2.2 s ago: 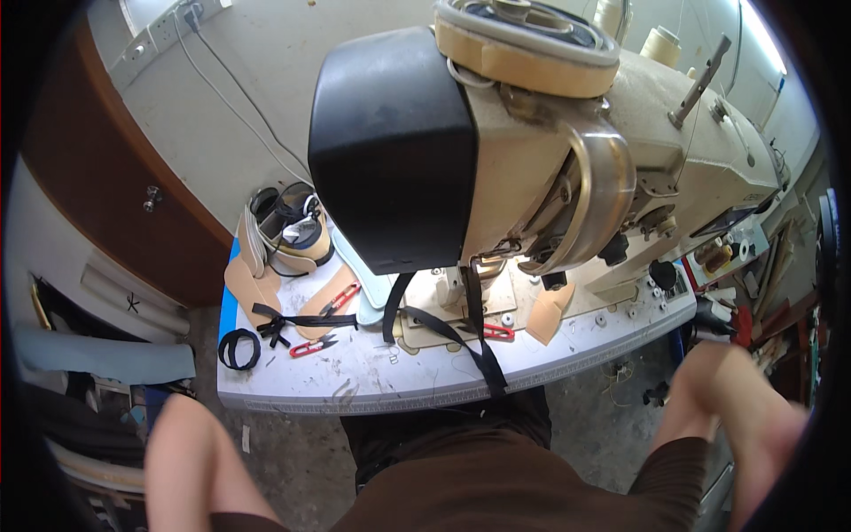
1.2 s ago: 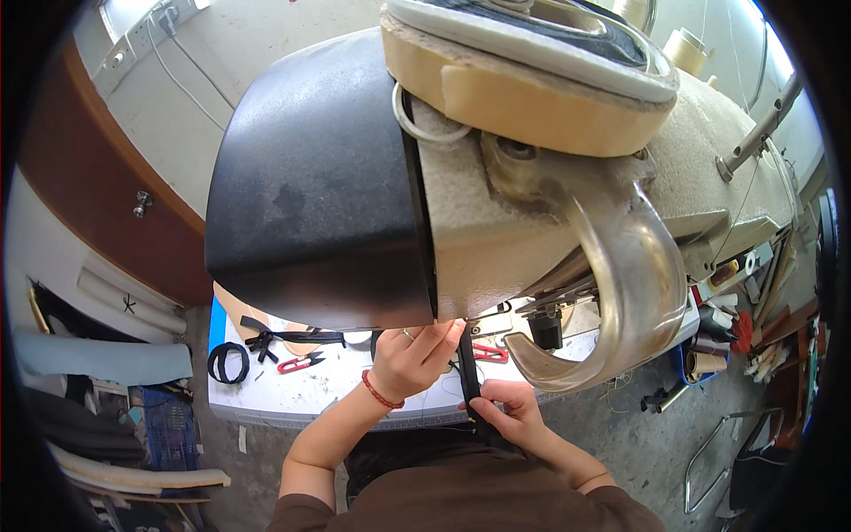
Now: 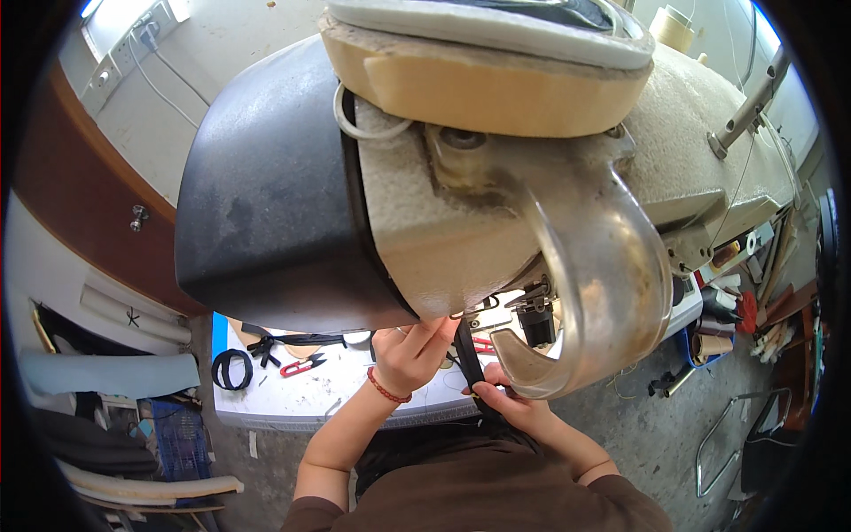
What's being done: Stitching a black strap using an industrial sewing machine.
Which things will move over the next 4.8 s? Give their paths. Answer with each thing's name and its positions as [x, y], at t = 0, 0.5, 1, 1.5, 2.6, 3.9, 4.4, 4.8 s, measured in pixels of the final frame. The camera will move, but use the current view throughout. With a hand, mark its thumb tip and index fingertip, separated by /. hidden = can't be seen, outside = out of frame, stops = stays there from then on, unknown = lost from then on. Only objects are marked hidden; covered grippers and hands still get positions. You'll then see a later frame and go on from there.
left hand: [449, 324]/[450, 316] [448, 319]/[448, 317] [447, 320]/[448, 317] [447, 332]/[452, 323] [428, 339]/[427, 333] [449, 330]/[450, 323] stops

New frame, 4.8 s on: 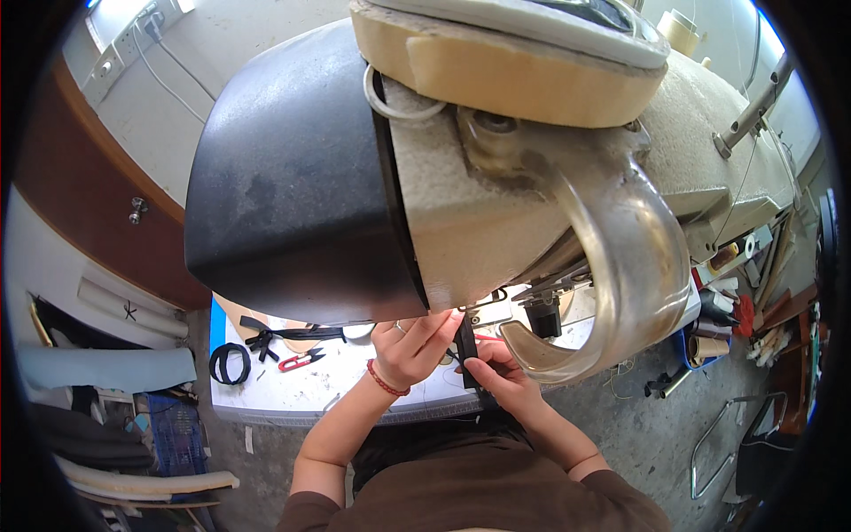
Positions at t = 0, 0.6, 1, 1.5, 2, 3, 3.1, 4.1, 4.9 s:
long black strap: [465, 344] [467, 336] [464, 330] [460, 327] [461, 366] [384, 343] [389, 340] [468, 373] [466, 369]
left hand: [448, 327]/[452, 318] [448, 327]/[451, 318] [445, 317]/[450, 310] [440, 320]/[450, 310] [444, 317]/[448, 310] [368, 308]/[376, 296] [382, 304]/[392, 293] [444, 314]/[443, 313] [438, 310]/[439, 306]
right hand: [464, 364]/[475, 375] [468, 354]/[471, 362] [467, 342]/[467, 349] [464, 322]/[459, 332] [468, 340]/[463, 351] [368, 212]/[372, 204] [385, 206]/[388, 198] [522, 324]/[520, 314] [519, 330]/[518, 319]

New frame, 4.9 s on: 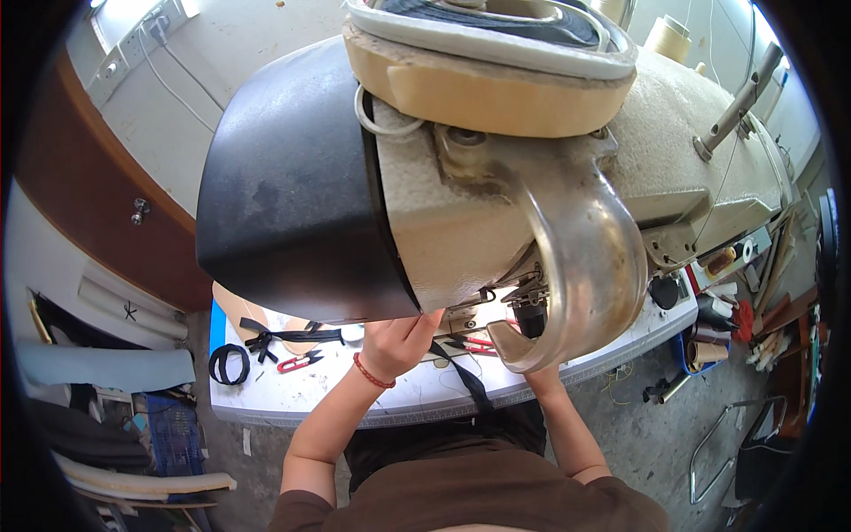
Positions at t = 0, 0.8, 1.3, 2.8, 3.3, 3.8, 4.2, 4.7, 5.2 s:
long black strap: [461, 371] [457, 368] [427, 343] [438, 350] stops
left hand: [434, 312]/[435, 308] [432, 304]/[433, 299] [395, 256]/[397, 250] [429, 302]/[428, 290] [427, 306]/[426, 297] [422, 305]/[423, 296] [418, 305]/[416, 307] [425, 307]/[427, 303] [429, 313]/[431, 305]
right hand: [515, 333]/[514, 323] [504, 289]/[514, 278] [546, 320]/[545, 315] [784, 212]/[776, 207] [781, 192]/[773, 188] [780, 200]/[775, 192] [780, 200]/[773, 192] [775, 226]/[768, 213] [765, 264]/[764, 254]

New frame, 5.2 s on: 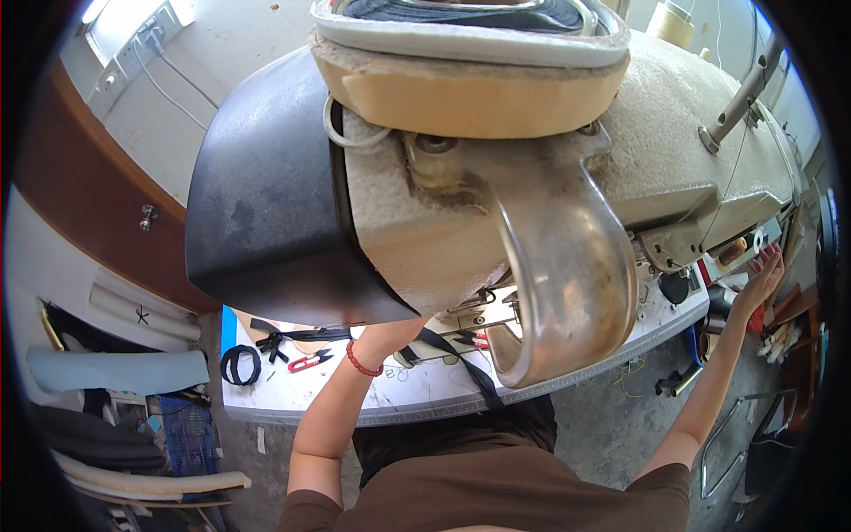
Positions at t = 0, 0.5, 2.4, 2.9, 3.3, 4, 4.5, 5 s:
long black strap: [444, 346] [444, 346] [439, 348] [448, 348] [454, 353] [431, 319] stops
left hand: [437, 311]/[439, 302] [435, 304]/[436, 298] [433, 305]/[435, 303] [433, 310]/[439, 303] [429, 315]/[437, 300] [339, 397]/[335, 378] [401, 504]/[425, 494] [391, 502]/[417, 503]
right hand: [775, 256]/[775, 245] [775, 264]/[772, 251] [793, 194]/[785, 183] [789, 185]/[784, 176] [792, 188]/[787, 177] [742, 254]/[742, 245] [646, 262]/[655, 253] [573, 296]/[570, 289]

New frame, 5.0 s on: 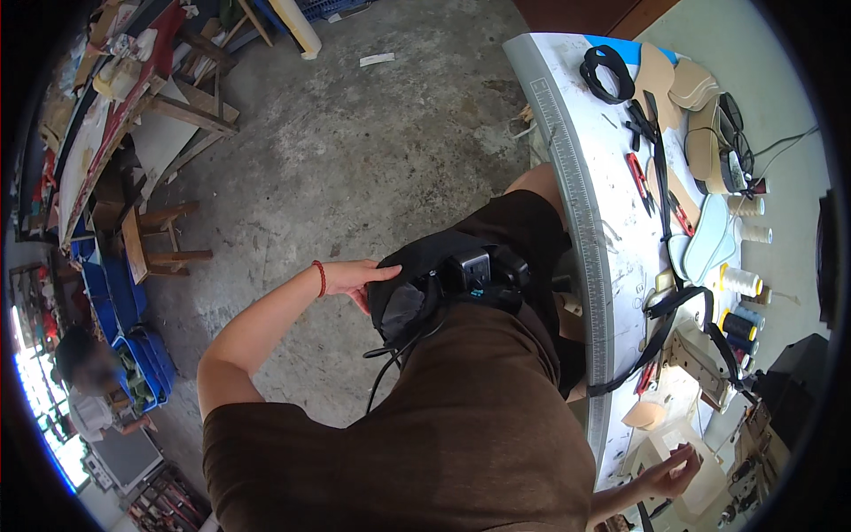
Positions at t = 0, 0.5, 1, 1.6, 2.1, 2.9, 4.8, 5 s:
long black strap: [668, 317] [668, 317] [639, 343] [659, 352] [650, 345] [654, 355] [650, 362] [650, 364]
left hand: [399, 268]/[397, 293] [392, 285]/[409, 234] [686, 342]/[725, 322] [684, 367]/[704, 381] [702, 366]/[709, 371] stops
right hand: [691, 450]/[692, 446] [674, 434]/[669, 435] [626, 394]/[627, 403] [688, 384]/[679, 369] [704, 426]/[704, 419] [693, 392]/[698, 388] [666, 393]/[654, 393] [666, 392]/[654, 393]

